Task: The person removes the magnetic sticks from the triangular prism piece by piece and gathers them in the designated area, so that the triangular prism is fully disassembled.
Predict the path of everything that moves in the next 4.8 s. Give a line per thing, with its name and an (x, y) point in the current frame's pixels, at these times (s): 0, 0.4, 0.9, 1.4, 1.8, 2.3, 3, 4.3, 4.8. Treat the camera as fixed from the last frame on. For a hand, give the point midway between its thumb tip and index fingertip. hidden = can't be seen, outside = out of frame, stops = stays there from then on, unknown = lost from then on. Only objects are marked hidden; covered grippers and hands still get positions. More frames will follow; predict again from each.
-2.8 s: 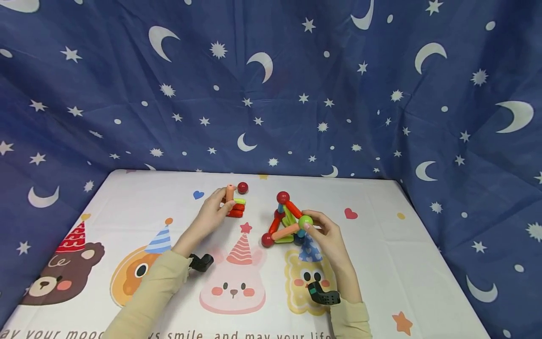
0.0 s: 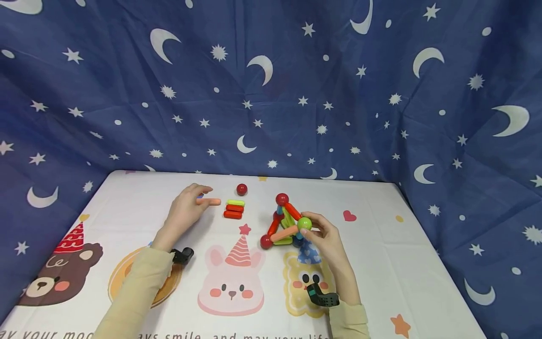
long peach magnetic stick: (285, 234) (285, 234) (285, 234) (285, 232) (287, 231) (288, 231) (288, 231) (265, 224) (262, 223)
left hand: (211, 196) (231, 200) (266, 211) (292, 226) (295, 228) (297, 228) (296, 228) (268, 226) (266, 227)

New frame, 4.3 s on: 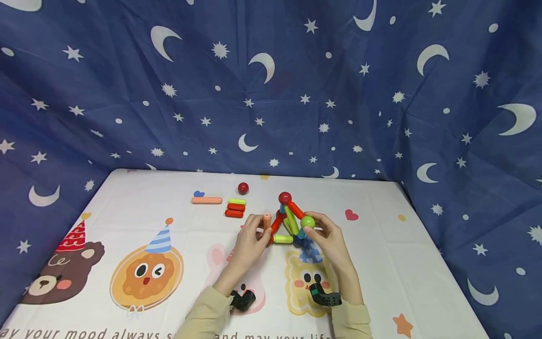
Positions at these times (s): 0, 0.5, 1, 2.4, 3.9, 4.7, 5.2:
long peach magnetic stick: (267, 223) (264, 222) (259, 219) (209, 205) stops
left hand: (270, 225) (267, 227) (262, 222) (204, 207) (197, 203) (243, 205) (281, 217)

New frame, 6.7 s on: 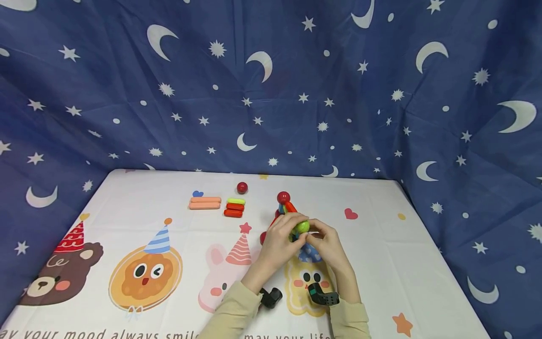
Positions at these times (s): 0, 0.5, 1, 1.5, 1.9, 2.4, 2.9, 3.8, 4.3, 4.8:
green magnetic ball: (302, 226) (301, 226) (302, 226) (295, 222) (274, 217) (238, 207) (227, 189) (231, 187) stops
left hand: (306, 226) (305, 227) (304, 226) (296, 221) (275, 217) (239, 207) (228, 187) stops

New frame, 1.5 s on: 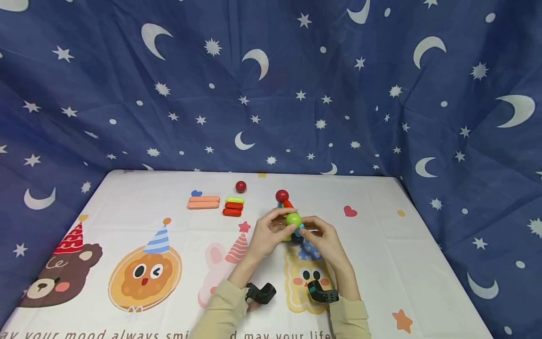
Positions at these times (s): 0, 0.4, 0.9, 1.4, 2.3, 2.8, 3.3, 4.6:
green magnetic ball: (293, 220) (273, 216) (236, 206) (226, 188) (229, 187) (229, 186) (230, 185) hidden
left hand: (294, 219) (273, 215) (237, 206) (226, 187) (229, 185) (230, 185) (229, 184) (256, 183)

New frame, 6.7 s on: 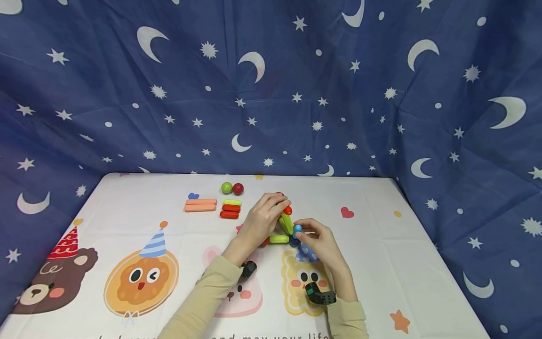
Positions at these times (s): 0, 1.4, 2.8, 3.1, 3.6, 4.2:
short red magnetic stick: (287, 209) (290, 212) (229, 221) stops
left hand: (285, 205) (289, 211) (230, 223) (226, 224) (223, 222) (223, 220)

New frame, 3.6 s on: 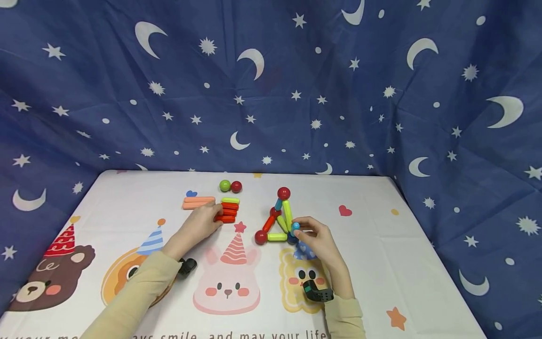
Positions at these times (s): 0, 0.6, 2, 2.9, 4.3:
short blue magnetic stick: (296, 228) (296, 228) (296, 228) (290, 228) (245, 221)
left hand: (221, 220) (222, 218) (295, 226) (291, 228) (248, 221)

